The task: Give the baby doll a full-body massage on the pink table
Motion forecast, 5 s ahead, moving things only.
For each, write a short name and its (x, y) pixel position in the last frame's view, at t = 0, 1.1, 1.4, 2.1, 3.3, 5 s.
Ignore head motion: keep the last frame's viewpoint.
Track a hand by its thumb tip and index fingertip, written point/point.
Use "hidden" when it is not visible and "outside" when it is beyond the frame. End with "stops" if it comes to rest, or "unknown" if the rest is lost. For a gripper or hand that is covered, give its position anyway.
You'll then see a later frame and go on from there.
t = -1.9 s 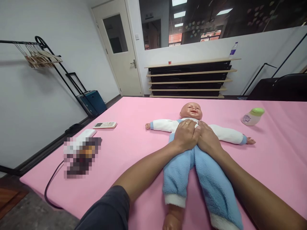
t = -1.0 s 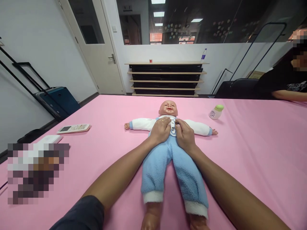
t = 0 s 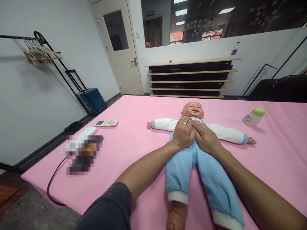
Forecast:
left hand: (193, 129)/(197, 122) (190, 128)/(192, 122) (182, 126)/(184, 118) (197, 137)/(207, 130) (198, 136)/(202, 126) (202, 140)/(209, 131)
right hand: (194, 131)/(189, 123) (197, 134)/(192, 127) (191, 137)/(184, 130) (204, 129)/(205, 124) (196, 130)/(194, 121) (205, 128)/(203, 124)

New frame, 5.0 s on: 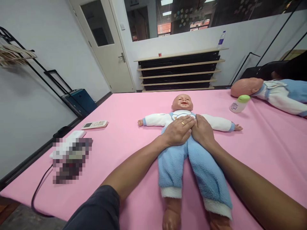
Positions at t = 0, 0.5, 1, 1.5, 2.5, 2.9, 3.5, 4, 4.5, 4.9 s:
left hand: (190, 131)/(197, 122) (183, 123)/(186, 116) (185, 126)/(189, 115) (190, 131)/(196, 122) (178, 123)/(179, 112) (189, 129)/(194, 120) (185, 121)/(185, 114) (181, 120)/(179, 109) (190, 127)/(192, 116) (187, 124)/(187, 115)
right hand: (193, 120)/(192, 115) (192, 123)/(188, 114) (183, 125)/(178, 116) (193, 120)/(193, 118) (182, 125)/(178, 117) (193, 119)/(191, 118) (189, 123)/(186, 115) (180, 126)/(176, 116) (191, 118)/(196, 113) (194, 121)/(194, 110)

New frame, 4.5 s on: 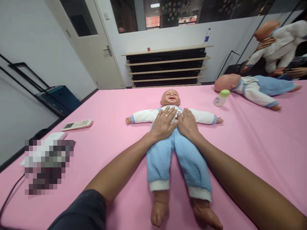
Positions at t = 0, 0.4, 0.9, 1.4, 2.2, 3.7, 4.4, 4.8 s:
left hand: (177, 122)/(179, 111) (175, 119)/(175, 110) (168, 115)/(168, 105) (179, 126)/(187, 117) (162, 112)/(161, 105) (169, 115)/(167, 105) (173, 120)/(176, 113) (164, 114)/(161, 106)
right hand: (179, 113)/(184, 108) (181, 115)/(181, 105) (171, 119)/(167, 113) unknown

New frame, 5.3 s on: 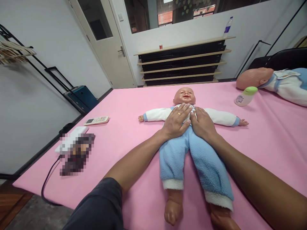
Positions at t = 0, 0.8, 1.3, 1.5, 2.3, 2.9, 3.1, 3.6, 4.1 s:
left hand: (190, 121)/(194, 109) (183, 114)/(180, 104) (191, 122)/(196, 113) (186, 117)/(189, 109) (190, 123)/(198, 113) (182, 115)/(184, 107) (176, 112)/(174, 105) (189, 120)/(192, 107) (187, 118)/(191, 111)
right hand: (192, 113)/(193, 107) (185, 119)/(181, 111) (196, 113)/(199, 105) (191, 118)/(189, 105) (192, 114)/(192, 107) (189, 120)/(185, 110) (185, 122)/(178, 116) (189, 115)/(187, 107) (191, 114)/(192, 107)

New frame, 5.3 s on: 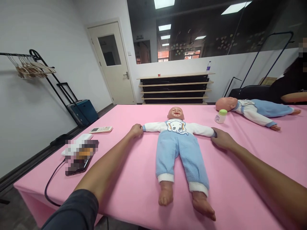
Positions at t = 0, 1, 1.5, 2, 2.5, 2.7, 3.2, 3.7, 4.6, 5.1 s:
left hand: (144, 132)/(144, 131) (161, 112)/(158, 110) unknown
right hand: (215, 138)/(211, 132) (202, 111)/(204, 109) (172, 127)/(170, 129) (196, 117)/(196, 115) (217, 128)/(219, 129) (215, 119)/(218, 118) unknown

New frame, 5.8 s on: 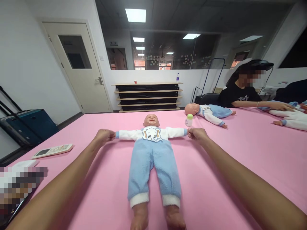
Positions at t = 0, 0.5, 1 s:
left hand: (117, 132)/(115, 132) (158, 123)/(158, 122) (135, 116)/(135, 115)

